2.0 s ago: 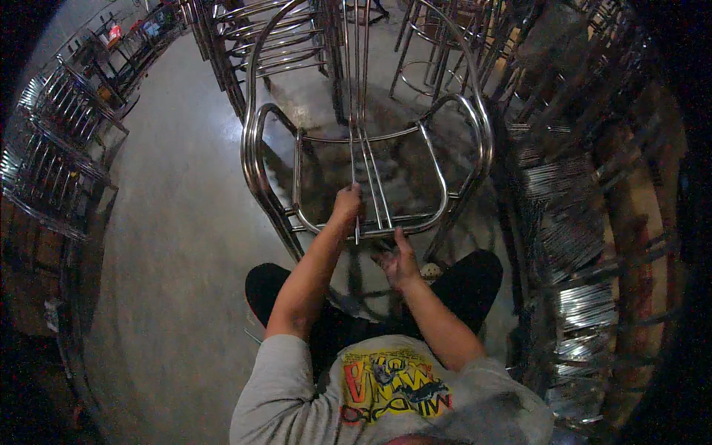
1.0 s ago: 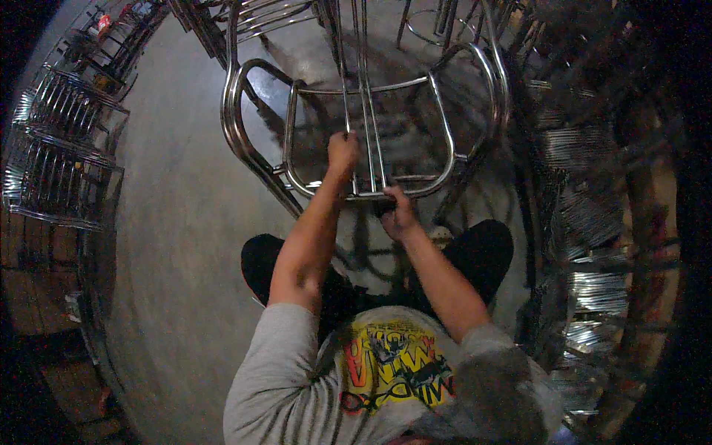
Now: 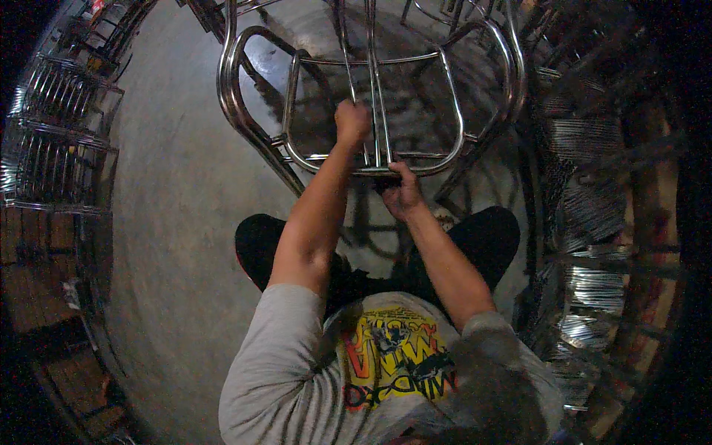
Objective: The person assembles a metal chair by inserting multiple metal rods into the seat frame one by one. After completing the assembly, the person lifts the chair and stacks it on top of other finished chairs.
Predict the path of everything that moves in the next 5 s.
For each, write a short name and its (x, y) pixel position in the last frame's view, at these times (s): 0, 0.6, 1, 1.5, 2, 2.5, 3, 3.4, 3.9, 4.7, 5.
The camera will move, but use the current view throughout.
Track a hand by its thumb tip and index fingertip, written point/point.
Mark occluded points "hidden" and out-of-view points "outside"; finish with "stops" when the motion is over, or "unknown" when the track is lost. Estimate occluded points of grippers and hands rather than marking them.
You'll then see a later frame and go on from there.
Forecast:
bent chrome rod: hidden hidden hidden hidden hidden hidden (550, 51) (551, 26) (390, 26) (365, 73) (406, 23)
left hand: (362, 103)/(357, 112) (361, 116)/(352, 119) (360, 110)/(351, 116) (368, 119)/(360, 122) (359, 115)/(341, 121) (361, 124)/(346, 128) (363, 124)/(347, 124) (366, 120)/(342, 110) (379, 32)/(403, 38) (369, 64)/(370, 66) (412, 3)/(409, 15)
right hand: (390, 167)/(383, 162) (391, 166)/(380, 163) (392, 165)/(380, 159) (389, 163)/(377, 161) (383, 216)/(388, 197) (526, 91)/(533, 87) (542, 52)/(544, 51) unknown

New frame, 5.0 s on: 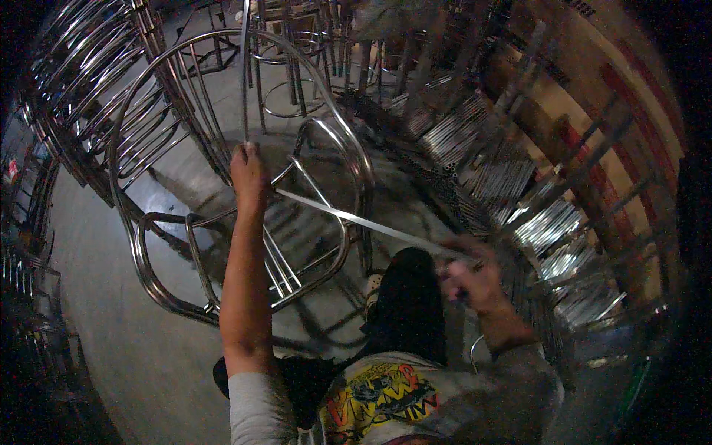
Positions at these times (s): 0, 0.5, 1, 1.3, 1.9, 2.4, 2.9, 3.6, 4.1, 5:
bent chrome rod: (250, 172) (362, 59) (350, 88) (366, 97) (260, 141) (184, 232) (275, 207) (262, 189) (260, 186) (258, 192)
left hand: (252, 139)/(256, 147) (308, 199)/(298, 186) (273, 285)/(263, 269) (281, 291)/(274, 271) (278, 259)/(260, 245) (209, 251)/(209, 236) (291, 247)/(276, 233) (304, 262)/(289, 241) (303, 261)/(288, 244) (303, 260)/(284, 238)
right hand: (452, 262)/(442, 248) (466, 57)/(468, 50) (417, 122)/(420, 117) (430, 183)/(433, 176) (413, 262)/(408, 254) (395, 310)/(387, 301) (363, 306)/(359, 302) (340, 252)/(344, 255) (328, 252)/(330, 252) (293, 248)/(305, 246)

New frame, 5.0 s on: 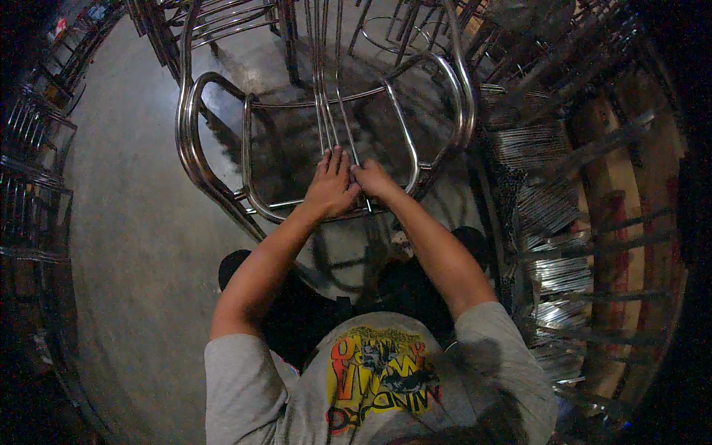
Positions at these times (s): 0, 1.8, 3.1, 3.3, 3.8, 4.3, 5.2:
bent chrome rod: (339, 98) (339, 100) (340, 94) (352, 93) (354, 91) (341, 93) (360, 112)
left hand: (354, 184)/(344, 154) (349, 186)/(343, 159) (342, 186)/(337, 156) (346, 181)/(338, 154) (353, 176)/(346, 146) (357, 161)/(355, 131) (389, 152)/(383, 145)
right hand: (350, 167)/(360, 171) (347, 170)/(356, 178) (394, 199)/(393, 184) (384, 186)/(386, 170) (403, 178)/(406, 161) (379, 177)/(372, 142) (504, 301)/(483, 261)

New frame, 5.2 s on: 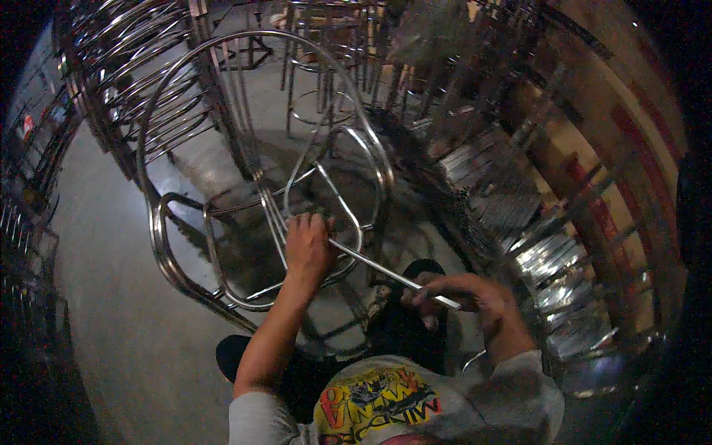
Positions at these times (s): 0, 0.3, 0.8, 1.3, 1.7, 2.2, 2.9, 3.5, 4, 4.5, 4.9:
bent chrome rod: (288, 207) (277, 204) (587, 45) (421, 113) (412, 107) hidden hidden hidden hidden hidden hidden
bent chrome rod: hidden hidden hidden hidden hidden hidden (431, 140) (405, 192) (287, 229) (293, 192) (288, 184)
left hand: (328, 228)/(322, 224) (355, 236)/(339, 223) (346, 121)/(320, 44) (251, 278)/(241, 253) (249, 285)/(241, 266) (249, 288)/(240, 268) (248, 280)/(238, 266) (334, 192)/(310, 164) (279, 200)/(277, 200) (301, 237)/(284, 214) (300, 234)/(284, 214)
right hand: (454, 319)/(424, 294) (566, 300)/(543, 303) (643, 271)/(631, 255) (484, 133)/(483, 126) (424, 119)/(432, 119) (419, 176)/(424, 174) (433, 152)/(445, 155) (610, 347)/(591, 345) (407, 316)/(395, 312) (366, 252)/(362, 255) (358, 250)/(354, 243)

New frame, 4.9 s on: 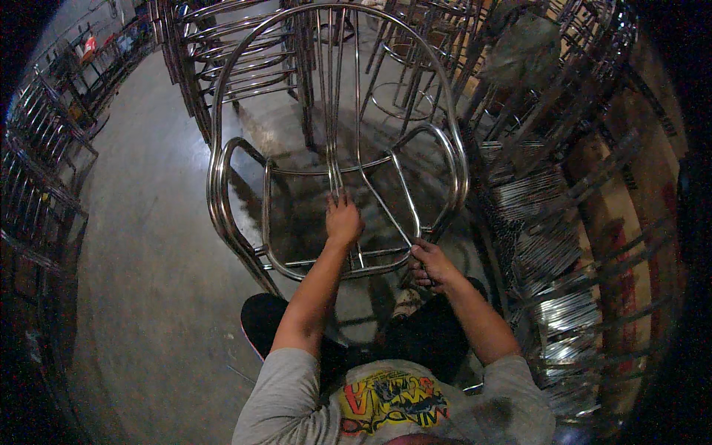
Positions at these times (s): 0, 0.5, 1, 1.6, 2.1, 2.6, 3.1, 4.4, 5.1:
bent chrome rod: (359, 165) (353, 166) (372, 174) (343, 166) (343, 168) (353, 162) stops
bent chrome rod: hidden hidden hidden hidden hidden hidden hidden (541, 146) (357, 227)
left hand: (356, 216)/(345, 192) (355, 217)/(346, 194) (355, 213)/(346, 191) (342, 206)/(329, 198) (345, 207)/(333, 200) (339, 206)/(327, 206) (329, 210)/(315, 201) (325, 216)/(308, 212) (315, 162)/(335, 149)
right hand: (412, 248)/(408, 240) (395, 245)/(393, 255) (394, 234)/(390, 240) (371, 233)/(379, 234) (357, 223)/(365, 226) (390, 230)/(402, 227) (504, 219)/(511, 219) (565, 147)/(559, 148) (596, 316)/(585, 309)

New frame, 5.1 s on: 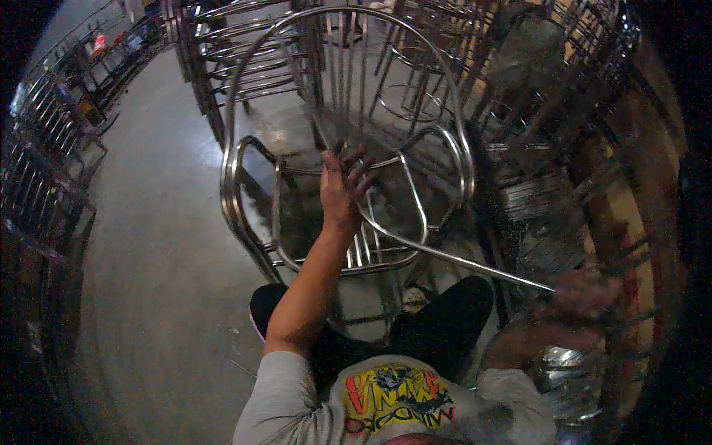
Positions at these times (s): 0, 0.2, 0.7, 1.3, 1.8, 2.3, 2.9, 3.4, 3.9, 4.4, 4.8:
bent chrome rod: (368, 220) (320, 214) (324, 195) (331, 170) (329, 181) (331, 180) (318, 174) (319, 169) (330, 168) (322, 165) (319, 165)
left hand: (328, 160)/(346, 147) (307, 163)/(312, 169) (324, 150)/(327, 157) (332, 136)/(331, 141) (342, 218)/(333, 234) (335, 209)/(337, 221) (325, 199)/(330, 211) (328, 197)/(327, 206) (339, 214)/(334, 216) (327, 204)/(322, 213) (324, 202)/(316, 208)
right hand: (597, 310)/(586, 302) (498, 279)/(485, 268) (395, 283)/(390, 286) (365, 262)/(364, 260) (333, 244)/(331, 245) (358, 247)/(348, 250) (357, 257)/(346, 258) (358, 259)/(347, 261) (357, 258)/(349, 259) (465, 256)/(467, 250) (509, 286)/(517, 284)

